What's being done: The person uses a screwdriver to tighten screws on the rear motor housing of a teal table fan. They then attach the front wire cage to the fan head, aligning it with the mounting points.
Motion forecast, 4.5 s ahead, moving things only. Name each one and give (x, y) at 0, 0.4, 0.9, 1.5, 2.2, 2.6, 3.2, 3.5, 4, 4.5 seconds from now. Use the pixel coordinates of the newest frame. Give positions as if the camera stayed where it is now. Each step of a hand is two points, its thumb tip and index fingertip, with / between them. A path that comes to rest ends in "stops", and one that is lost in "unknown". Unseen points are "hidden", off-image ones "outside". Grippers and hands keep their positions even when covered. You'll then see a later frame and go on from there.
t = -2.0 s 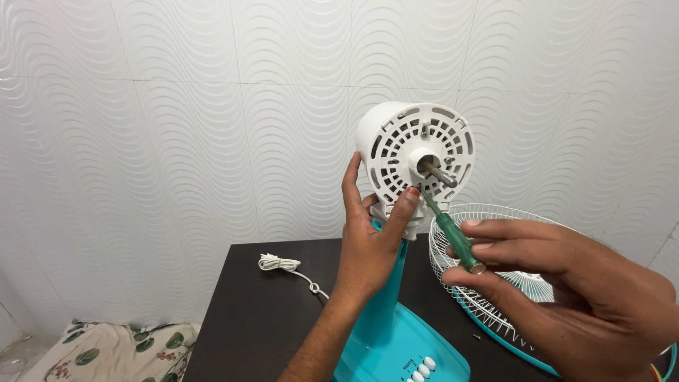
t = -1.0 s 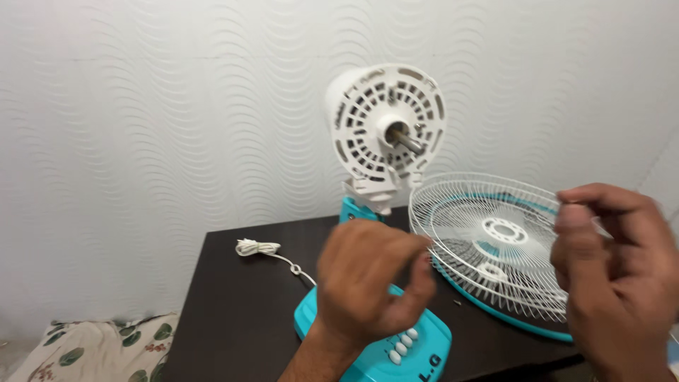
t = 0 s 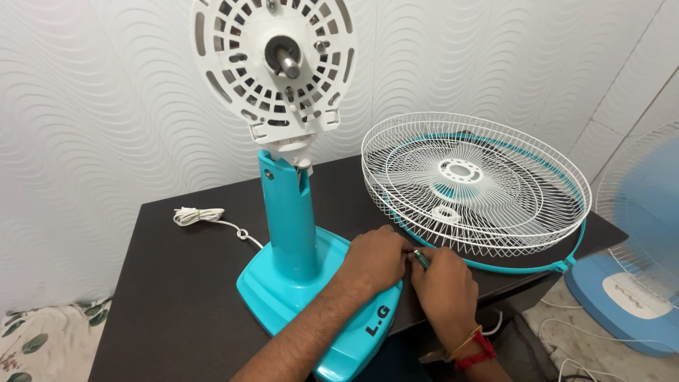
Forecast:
green-handled screwdriver: (421, 258) (428, 261) (460, 220) (350, 153) outside outside (312, 11) (320, 5) (316, 6) (286, 25)
teal table fan with white motor: (286, 186) (286, 186) (286, 186) (286, 186) (311, 162) (314, 162) (313, 164) (315, 164) (322, 163) (320, 167)
small metal screw: hidden hidden (389, 191) (245, 96) hidden hidden hidden hidden hidden hidden
left hand: (405, 258)/(409, 252) (404, 253)/(404, 257) (374, 195)/(380, 186) (250, 118)/(206, 63) (244, 68)/(229, 38) (260, 75)/(234, 38) (259, 76)/(225, 42) (263, 74)/(230, 42) (294, 94)/(310, 87) (289, 95)/(301, 75)
right hand: (412, 258)/(417, 256) (414, 258)/(420, 258) (409, 203)/(411, 191) (280, 124)/(286, 93) (294, 22)/(327, 0) (300, 43)/(322, 20) (307, 54)/(309, 29) (309, 53)/(312, 32) (313, 43)/(326, 27) (286, 53)/(294, 36)

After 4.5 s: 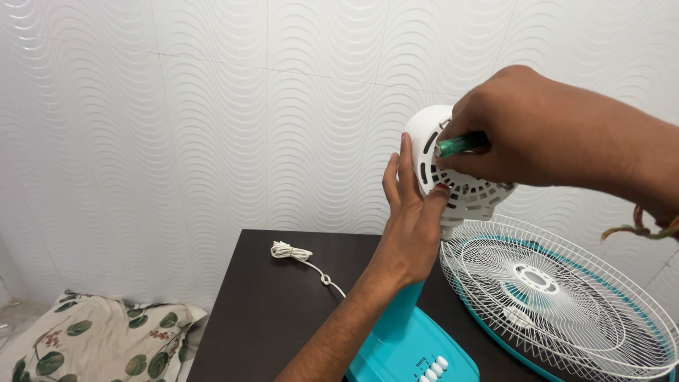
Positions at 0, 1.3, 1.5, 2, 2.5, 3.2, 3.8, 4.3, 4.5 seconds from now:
green-handled screwdriver: (462, 144) (504, 155) (514, 160) (514, 154) (505, 171) (504, 165) (641, 182) (546, 224) (534, 221)
left hand: (441, 189)/(442, 172) (446, 192)/(378, 146) (454, 195)/(378, 143) (451, 197)/(367, 143) (452, 199)/(369, 144) (446, 196)/(363, 143) stops
right hand: (457, 163)/(462, 151) (482, 179)/(458, 158) (497, 181)/(468, 159) (488, 181)/(477, 157) (500, 181)/(476, 165) (469, 176)/(482, 164) (624, 152)/(593, 144) (550, 262)/(577, 231) (541, 259)/(550, 218)

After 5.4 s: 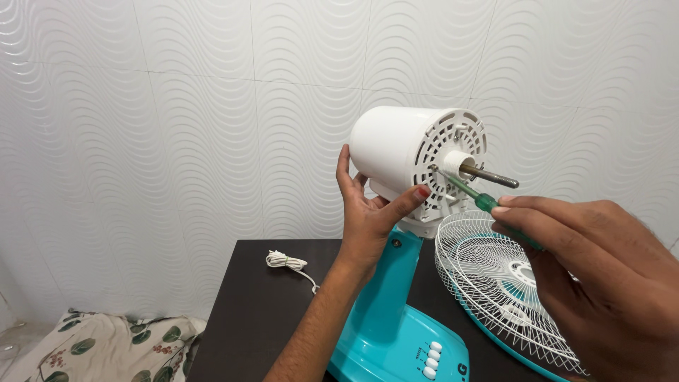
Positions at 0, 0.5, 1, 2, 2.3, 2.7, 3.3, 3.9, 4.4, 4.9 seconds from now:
green-handled screwdriver: (490, 206) (498, 193) (497, 197) (501, 196) (500, 196) (503, 190) (507, 189) (504, 195) (505, 193) (509, 185)
right hand: (515, 235)/(504, 206) (518, 224)/(515, 187) (521, 227)/(511, 190) (521, 221)/(519, 188) (519, 222)/(515, 186) (510, 216)/(520, 183) (510, 211)/(522, 185) (517, 227)/(515, 192) (511, 225)/(510, 192) (512, 204)/(522, 177)

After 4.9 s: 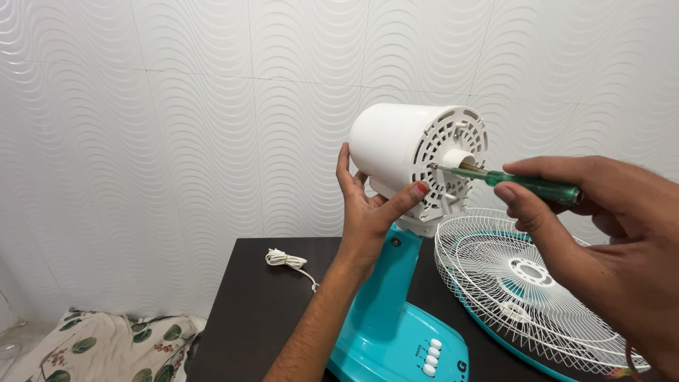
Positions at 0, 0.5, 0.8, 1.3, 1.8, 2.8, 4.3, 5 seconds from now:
right hand: (508, 200)/(518, 173) (545, 192)/(531, 159) (556, 191)/(573, 165) (538, 204)/(568, 167) (554, 205)/(557, 169) (550, 207)/(556, 180) (553, 210)/(563, 168) (562, 209)/(558, 181)

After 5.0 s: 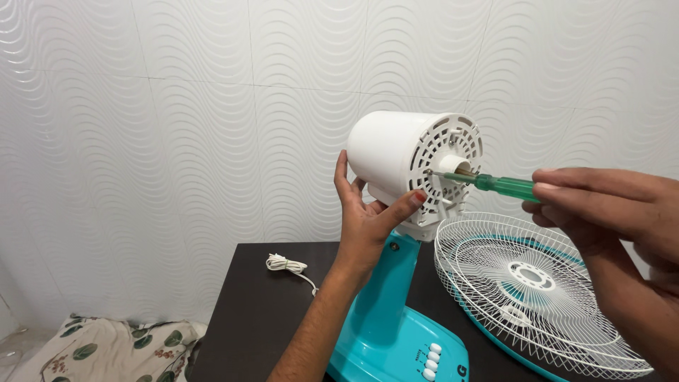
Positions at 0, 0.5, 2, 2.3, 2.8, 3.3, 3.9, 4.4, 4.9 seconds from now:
green-handled screwdriver: (496, 185) (496, 187) (494, 189) (492, 190) (498, 188) (497, 193) (496, 193) (495, 196) (485, 214)
right hand: (555, 212)/(551, 185) (536, 217)/(558, 181) (540, 213)/(538, 190) (541, 216)/(534, 188) (555, 215)/(535, 188) (546, 223)/(535, 200) (539, 224)/(535, 197) (536, 230)/(535, 196) (525, 221)/(532, 209)

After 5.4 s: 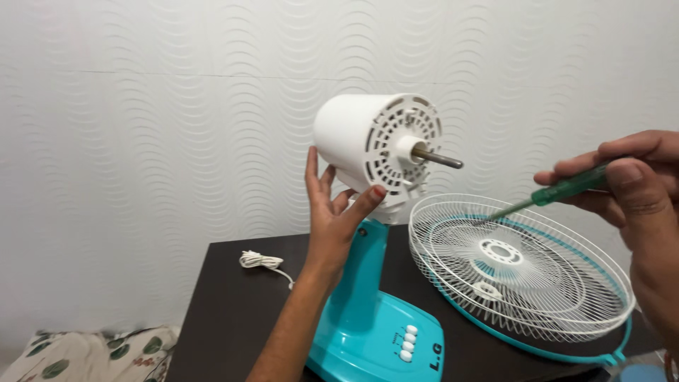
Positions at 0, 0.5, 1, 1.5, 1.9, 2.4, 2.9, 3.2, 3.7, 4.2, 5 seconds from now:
green-handled screwdriver: (552, 193) hidden hidden hidden (411, 349) (430, 321) (423, 322) stops
teal table fan with white motor: (370, 235) (363, 242) (365, 233) (351, 232) (352, 232) (352, 230) (354, 230) (357, 225) stops
left hand: (379, 193)/(310, 151) (405, 282)/(342, 245) (385, 275)/(359, 245) (370, 271)/(355, 225) (370, 270)/(354, 230) (374, 265)/(352, 234) (389, 245)/(336, 194) (393, 215)/(353, 191) (380, 216)/(362, 195) (376, 220)/(358, 193) (383, 207)/(363, 195)
right hand: (619, 153)/(594, 154) outside/(436, 350) outside/(428, 380) outside/(387, 350) (403, 345)/(399, 341) (432, 327)/(420, 310) (426, 301)/(422, 286) (374, 165)/(425, 120) (373, 167)/(375, 120) (377, 167)/(372, 130) (378, 168)/(387, 115)

